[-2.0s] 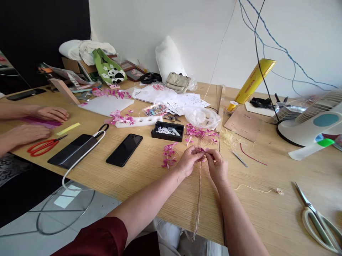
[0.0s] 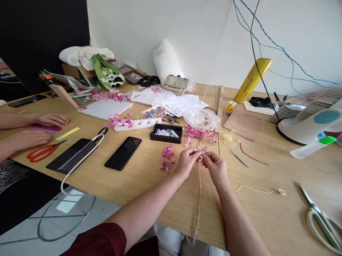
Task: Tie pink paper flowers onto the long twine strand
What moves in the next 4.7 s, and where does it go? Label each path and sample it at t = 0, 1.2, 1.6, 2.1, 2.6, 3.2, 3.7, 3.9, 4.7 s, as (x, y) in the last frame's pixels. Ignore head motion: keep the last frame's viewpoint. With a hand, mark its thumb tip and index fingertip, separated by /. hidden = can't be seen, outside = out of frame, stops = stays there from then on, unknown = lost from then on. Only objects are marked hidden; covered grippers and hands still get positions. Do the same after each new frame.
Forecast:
small pink paper flower: (204, 150) (205, 149) (199, 148) (205, 151) (198, 145) (192, 138) stops
scissors with pale green handles: (319, 215) (319, 215) (319, 215) (323, 220) (277, 200) (207, 170) stops
left hand: (202, 151)/(202, 154) (204, 152)/(206, 154) (202, 152)/(201, 152) (205, 156)/(205, 156) (199, 147)/(201, 149) (194, 140)/(194, 140) (195, 141)/(194, 140) (194, 141)/(194, 141) (195, 142)/(196, 139)
right hand: (202, 154)/(201, 158) (205, 156)/(205, 161) (233, 166)/(232, 168) (318, 218)/(336, 234) unknown

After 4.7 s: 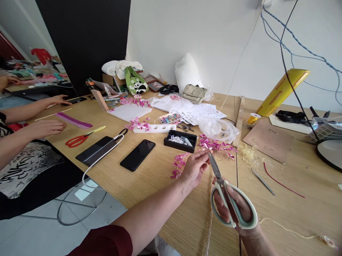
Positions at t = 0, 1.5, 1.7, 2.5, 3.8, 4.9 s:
small pink paper flower: (208, 151) (208, 151) (208, 151) (208, 150) (209, 151) (218, 162)
scissors with pale green handles: (225, 191) (225, 192) (225, 192) (225, 191) (235, 190) hidden
left hand: (211, 155)/(212, 152) (209, 155)/(211, 153) (209, 155)/(211, 153) (209, 155)/(210, 153) (209, 155)/(211, 154) (220, 168)/(220, 169)
right hand: (225, 185)/(215, 184) (225, 186)/(217, 188) (226, 187)/(218, 189) (225, 186)/(218, 189) (231, 183)/(224, 183) (285, 208)/(286, 204)

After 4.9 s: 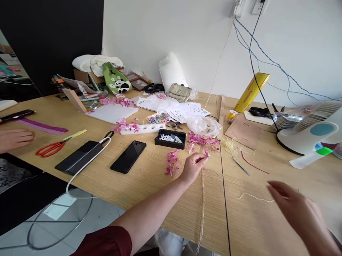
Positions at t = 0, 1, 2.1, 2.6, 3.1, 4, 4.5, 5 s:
small pink paper flower: (206, 154) (209, 156) (211, 155) (208, 156) (205, 152) (201, 147) stops
metal tweezers: (241, 166) (241, 166) (241, 166) (241, 166) (237, 163) (206, 155) stops
left hand: (208, 159)/(208, 159) (206, 156)/(204, 155) (206, 155)/(204, 154) (207, 158)/(207, 158) (206, 157)/(206, 156) (202, 150)/(203, 150) stops
right hand: (256, 182)/(257, 179) (211, 157)/(211, 159) (211, 157)/(211, 158) (214, 156)/(213, 158) (241, 165)/(241, 165) (207, 160)/(205, 158) stops

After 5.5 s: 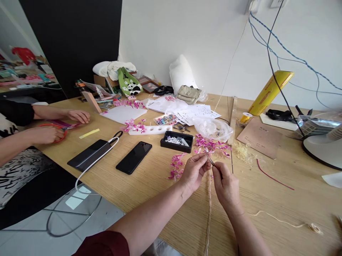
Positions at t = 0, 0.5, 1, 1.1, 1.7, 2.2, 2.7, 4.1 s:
small pink paper flower: (207, 151) (208, 154) (210, 154) (210, 154) (210, 154) (210, 155) (210, 155) (218, 163)
metal tweezers: (212, 162) (213, 163) (214, 163) (213, 163) (214, 163) (215, 163) (215, 163) (262, 183)
left hand: (209, 156)/(211, 157) (208, 157)/(210, 157) (209, 156)/(211, 159) (209, 157)/(211, 158) (210, 157)/(212, 157) (209, 158)/(212, 157) (209, 158)/(212, 157) (218, 168)/(219, 167)
right hand: (214, 167)/(211, 166) (214, 167)/(211, 168) (213, 168)/(212, 168) (214, 168)/(213, 167) (216, 168)/(215, 168) (216, 168)/(215, 169) (216, 168)/(215, 169) (264, 184)/(263, 186)

